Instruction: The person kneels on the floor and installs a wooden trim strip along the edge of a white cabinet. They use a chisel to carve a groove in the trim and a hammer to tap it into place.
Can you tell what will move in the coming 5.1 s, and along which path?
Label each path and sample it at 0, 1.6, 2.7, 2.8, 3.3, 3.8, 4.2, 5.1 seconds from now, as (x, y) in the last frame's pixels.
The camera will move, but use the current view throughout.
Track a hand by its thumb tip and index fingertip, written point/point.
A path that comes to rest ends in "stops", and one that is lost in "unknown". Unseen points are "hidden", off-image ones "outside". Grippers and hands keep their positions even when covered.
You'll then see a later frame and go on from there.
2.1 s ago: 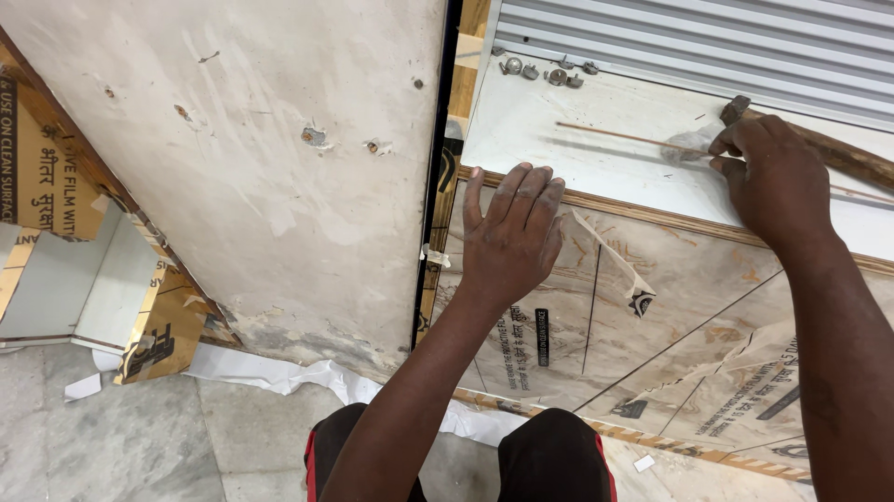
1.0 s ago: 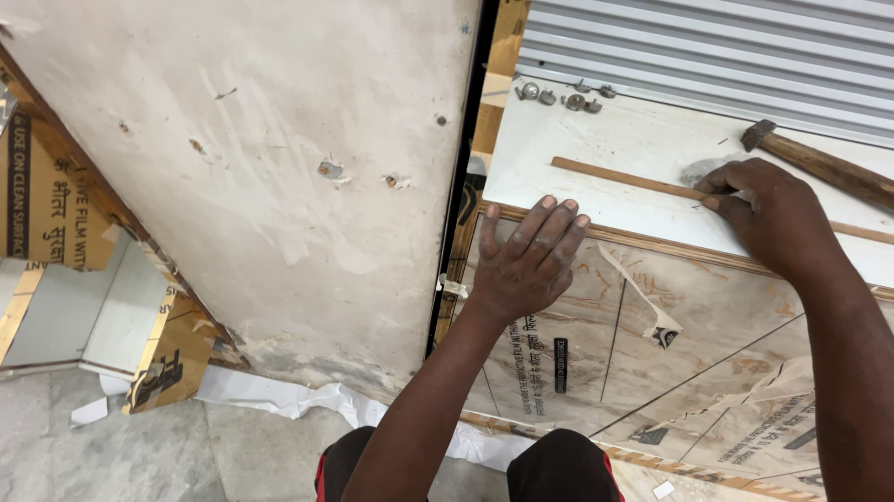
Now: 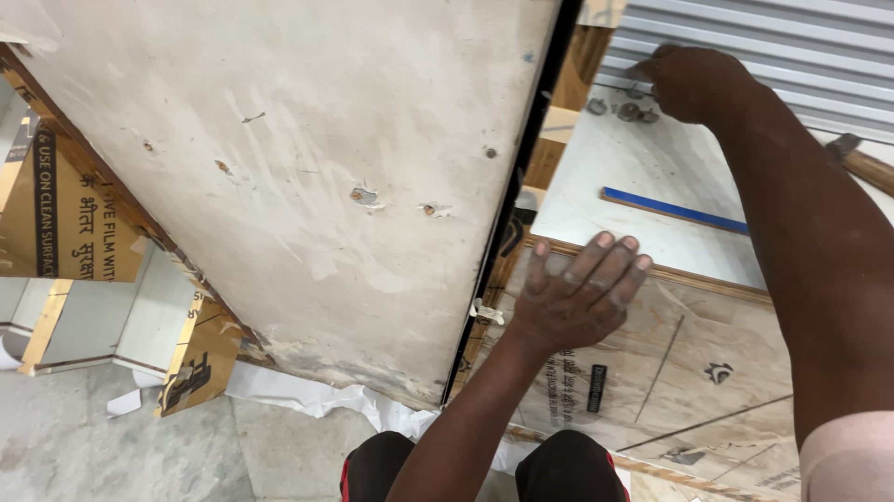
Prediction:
small metal piece: hidden hidden (548, 229) (540, 228) (535, 231) (536, 225) (529, 227) (530, 230)
left hand: (627, 290)/(643, 259) (618, 282)/(642, 252) (528, 247)/(505, 233) (524, 248)/(504, 235) (526, 247)/(516, 240) stops
right hand: (667, 88)/(632, 70) (623, 53)/(621, 55) (556, 230)/(560, 222) (549, 228)/(552, 223) (541, 230)/(548, 229) (544, 229)/(552, 236) (535, 231)/(544, 242) (536, 231)/(541, 227)

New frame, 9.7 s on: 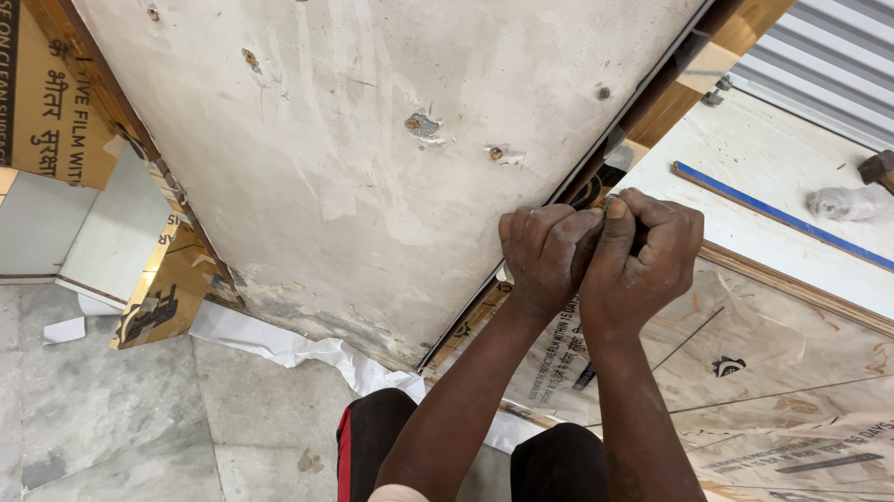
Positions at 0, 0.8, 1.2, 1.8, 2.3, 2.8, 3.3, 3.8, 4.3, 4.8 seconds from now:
left hand: (603, 219)/(592, 216) (597, 218)/(588, 215) (600, 219)/(589, 215) (598, 215)/(588, 214) (595, 217)/(588, 216) (595, 216)/(589, 213) (598, 210)/(588, 208) (595, 226)/(585, 216) (664, 250)/(668, 244) (716, 274)/(700, 262)
right hand: (618, 199)/(627, 210) (613, 198)/(624, 206) (618, 199)/(627, 205) (614, 197)/(622, 206) (609, 199)/(619, 207) (613, 196)/(623, 204) (611, 195)/(621, 202) (618, 206)/(628, 206) (727, 364)/(726, 354) (886, 430)/outside

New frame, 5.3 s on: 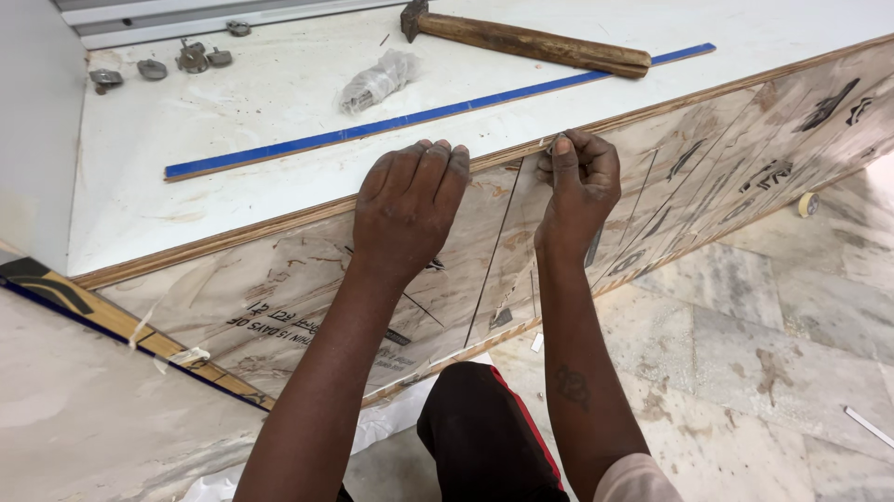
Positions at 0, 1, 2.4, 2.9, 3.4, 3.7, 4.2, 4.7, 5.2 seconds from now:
small metal piece: (549, 144) (503, 124) hidden hidden hidden hidden hidden hidden hidden
wide chisel: hidden outside outside (789, 23) outside outside (605, 199) (593, 245) (611, 230)
left hand: (453, 172)/(456, 151) (460, 174)/(459, 156) (439, 242)/(423, 221) unknown
right hand: (564, 140)/(569, 138) (503, 127)/(512, 123) (729, 260)/(723, 253) (760, 80)/(756, 56) (783, 38)/(786, 20) (830, 118)/(787, 152) (586, 276)/(580, 286) (577, 270)/(569, 279) (582, 235)/(584, 242)

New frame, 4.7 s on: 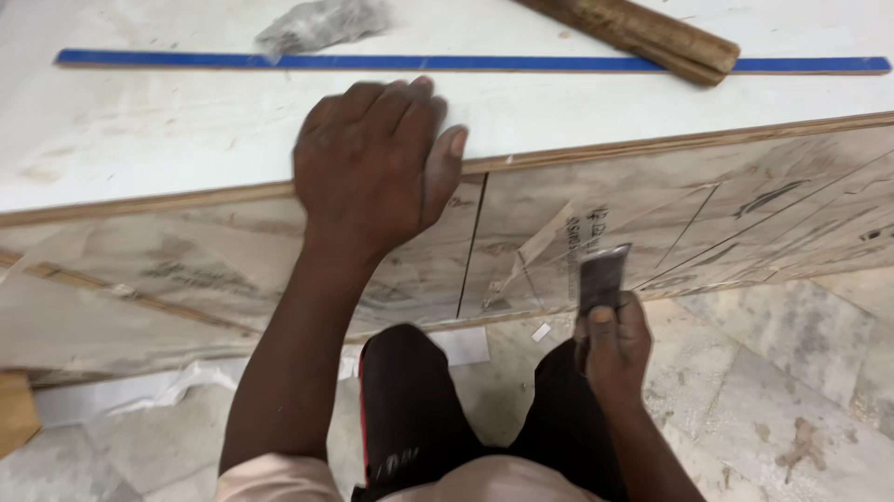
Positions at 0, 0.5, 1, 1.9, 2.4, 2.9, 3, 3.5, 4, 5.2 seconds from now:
wide chisel: (601, 304) (621, 287) (598, 237) (597, 206) (608, 204) (603, 206) (600, 210) (598, 205) (603, 168) outside
long gold trim strip: hidden hidden outside outside outside outside outside outside outside (297, 404)
left hand: (454, 128)/(430, 107) (452, 136)/(431, 124) (561, 205)/(555, 232) (549, 192)/(552, 188) (554, 187)/(554, 210) (551, 194)/(555, 199) (547, 194)/(554, 197) (546, 194)/(555, 195) (572, 249)/(536, 193) (440, 354)/(474, 301)
right hand: (601, 305)/(591, 310) (613, 270)/(618, 277) (594, 214)/(616, 220) (587, 197)/(605, 200) (596, 198)/(619, 201) (587, 203)/(614, 206) (584, 205)/(611, 206) (583, 204)/(610, 205) (575, 172)/(615, 172) (514, 131)/(521, 101)

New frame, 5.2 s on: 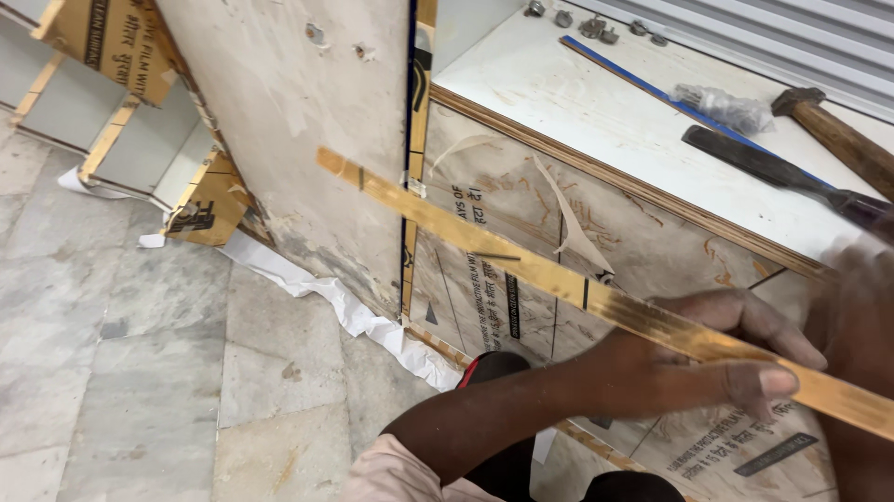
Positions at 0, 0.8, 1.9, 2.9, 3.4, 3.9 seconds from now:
long gold trim strip: (670, 332) (644, 234) (633, 198) (597, 177) (574, 166) (557, 159)
left hand: (769, 378)/(783, 370) (598, 215)/(611, 223) (558, 171)/(568, 141) (552, 167)/(563, 136) (493, 165)/(471, 121) (491, 162)/(464, 115)
right hand: (798, 296)/(822, 280) (811, 335)/(839, 313) (764, 281)/(797, 263) (681, 235)/(695, 224) (671, 227)/(690, 219) (647, 213)/(666, 198)

